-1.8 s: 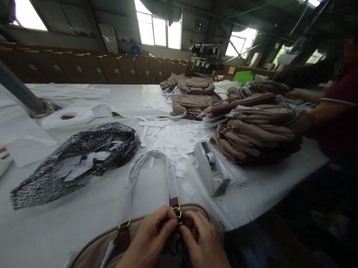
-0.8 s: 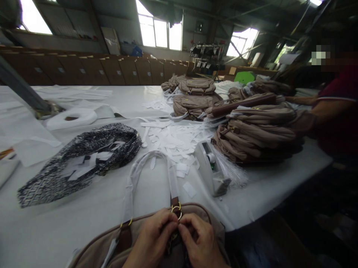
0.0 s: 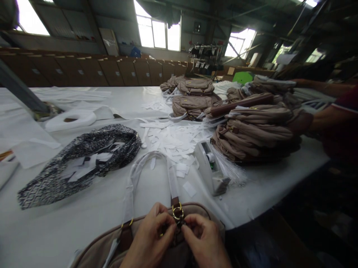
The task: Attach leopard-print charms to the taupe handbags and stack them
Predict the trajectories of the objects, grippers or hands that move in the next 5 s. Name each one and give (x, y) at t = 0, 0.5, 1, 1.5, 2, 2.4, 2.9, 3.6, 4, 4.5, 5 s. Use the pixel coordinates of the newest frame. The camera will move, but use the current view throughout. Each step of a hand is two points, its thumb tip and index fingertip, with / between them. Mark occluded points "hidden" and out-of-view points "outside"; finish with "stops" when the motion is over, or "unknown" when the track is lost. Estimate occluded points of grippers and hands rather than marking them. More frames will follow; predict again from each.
taupe handbag with white-wrapped handles: (150, 242) (152, 240) (152, 240) (150, 243) (153, 240) (153, 240) (154, 239) (153, 239) (152, 240) (140, 250) (140, 253)
leopard-print charm: (177, 240) (181, 239) (181, 238) (176, 234) (175, 234) (175, 234) (176, 232) (175, 236) (177, 236) (170, 235) (178, 226)
left hand: (176, 221)/(174, 234) (179, 219)/(182, 228) (179, 216)/(183, 225) (176, 208)/(176, 218) (179, 206)/(177, 217) (178, 208)/(179, 214) (176, 209)/(179, 211) (174, 210)/(178, 209) (172, 212)/(176, 215) (168, 209)/(169, 217) (174, 214)/(179, 211)
right hand: (184, 226)/(181, 224) (185, 228)/(179, 227) (181, 213)/(182, 220) (194, 211)/(190, 214) (187, 208)/(183, 208) (188, 205)/(183, 212) (184, 203)/(180, 209) (181, 205)/(176, 210) (181, 207)/(177, 212) (175, 208)/(172, 214) (178, 204)/(176, 211)

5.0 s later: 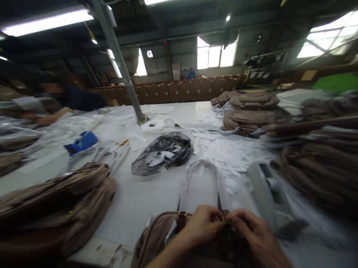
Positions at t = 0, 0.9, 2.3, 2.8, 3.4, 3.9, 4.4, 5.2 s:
taupe handbag with white-wrapped handles: (193, 242) (198, 240) (198, 234) (198, 233) (198, 235) (197, 235) (197, 238) (197, 240)
leopard-print charm: (228, 240) (224, 239) (221, 232) (222, 227) (227, 234) (224, 230) (239, 243) (237, 243)
left hand: (223, 225)/(227, 226) (228, 212)/(227, 224) (217, 208)/(219, 207) (219, 204)/(219, 216) (217, 211)/(218, 225) (218, 204)/(218, 217) (224, 216)/(225, 226) (226, 223)/(232, 230)
right hand: (231, 216)/(227, 223) (229, 219)/(224, 220) (230, 211)/(225, 214) (235, 203)/(228, 201) (233, 201)/(226, 202) (222, 212)/(220, 219) (228, 212)/(228, 220) (239, 221)/(238, 222)

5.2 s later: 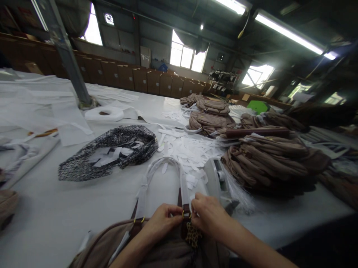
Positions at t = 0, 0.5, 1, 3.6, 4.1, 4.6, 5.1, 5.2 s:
taupe handbag with white-wrapped handles: (154, 246) (153, 247) (155, 242) (144, 239) (153, 233) stops
leopard-print charm: (193, 234) (190, 236) (186, 229) (187, 223) (186, 231) stops
left hand: (185, 219)/(190, 223) (179, 217)/(183, 222) (174, 194)/(174, 202) (183, 205)/(186, 209) (186, 203)/(183, 213) (186, 205)/(184, 213) (187, 205)/(183, 215) (186, 205)/(183, 216)
right hand: (196, 213)/(195, 215) (189, 214)/(188, 215) (190, 176)/(184, 188) (193, 201)/(190, 203) (186, 203)/(183, 209) stops

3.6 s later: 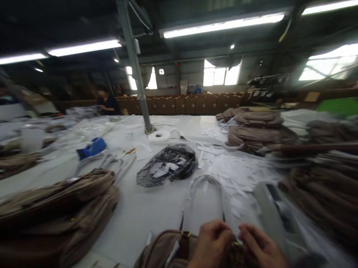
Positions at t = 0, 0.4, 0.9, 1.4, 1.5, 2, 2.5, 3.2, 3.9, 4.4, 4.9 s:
taupe handbag with white-wrapped handles: (193, 253) (200, 250) (200, 248) (200, 250) (200, 250) (200, 247) (206, 246) (216, 251) (212, 252) (211, 251) (209, 243)
leopard-print charm: (236, 255) (237, 265) (238, 262) (236, 264) (237, 264) (233, 261) (230, 256) outside outside (241, 267) (240, 260)
left hand: (230, 231)/(233, 237) (233, 229)/(230, 241) (233, 232)/(232, 242) (234, 232)/(231, 244) (233, 232)/(231, 245) (231, 231)/(229, 246) (208, 178)/(198, 172) (221, 186)/(219, 182) (218, 189)/(218, 181) (215, 174)/(205, 181) (210, 170)/(205, 183)
right hand: (241, 229)/(238, 231) (233, 229)/(230, 236) (234, 229)/(231, 237) (233, 230)/(231, 238) (234, 230)/(231, 238) (229, 233)/(225, 240) (227, 200)/(222, 200) (222, 176)/(224, 189) (222, 185)/(227, 194) (220, 184)/(224, 197) (226, 191)/(233, 205)

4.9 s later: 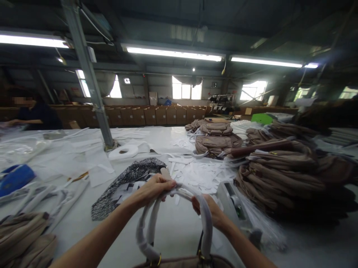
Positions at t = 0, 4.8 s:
taupe handbag with white-wrapped handles: (178, 261) outside
taupe handbag with white-wrapped handles: (282, 159) outside
right hand: (192, 200)/(199, 211) (227, 220)/(216, 193)

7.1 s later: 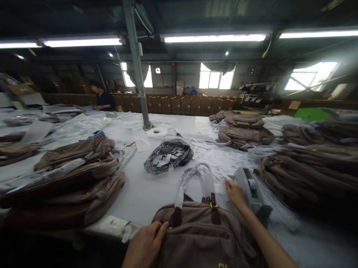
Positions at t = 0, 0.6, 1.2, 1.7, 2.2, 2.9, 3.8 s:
taupe handbag with white-wrapped handles: (199, 238) (201, 235) (193, 231) (197, 235) (197, 235) (188, 224) (196, 240)
small white wrapping piece: (226, 182) (233, 185) (194, 211) (175, 209) (175, 208) (172, 214) (179, 207)
left hand: (168, 226)/(164, 240) (173, 218)/(175, 225) (170, 226)/(175, 230) (172, 228)/(175, 229) (172, 227)/(175, 230) (178, 220)/(180, 228) (172, 231)/(176, 229)
right hand: (226, 183)/(222, 182) (230, 182)/(228, 181) (197, 206)/(196, 212) (180, 202)/(180, 209) (181, 203)/(180, 210) (178, 214)/(182, 218) (181, 210)/(181, 213)

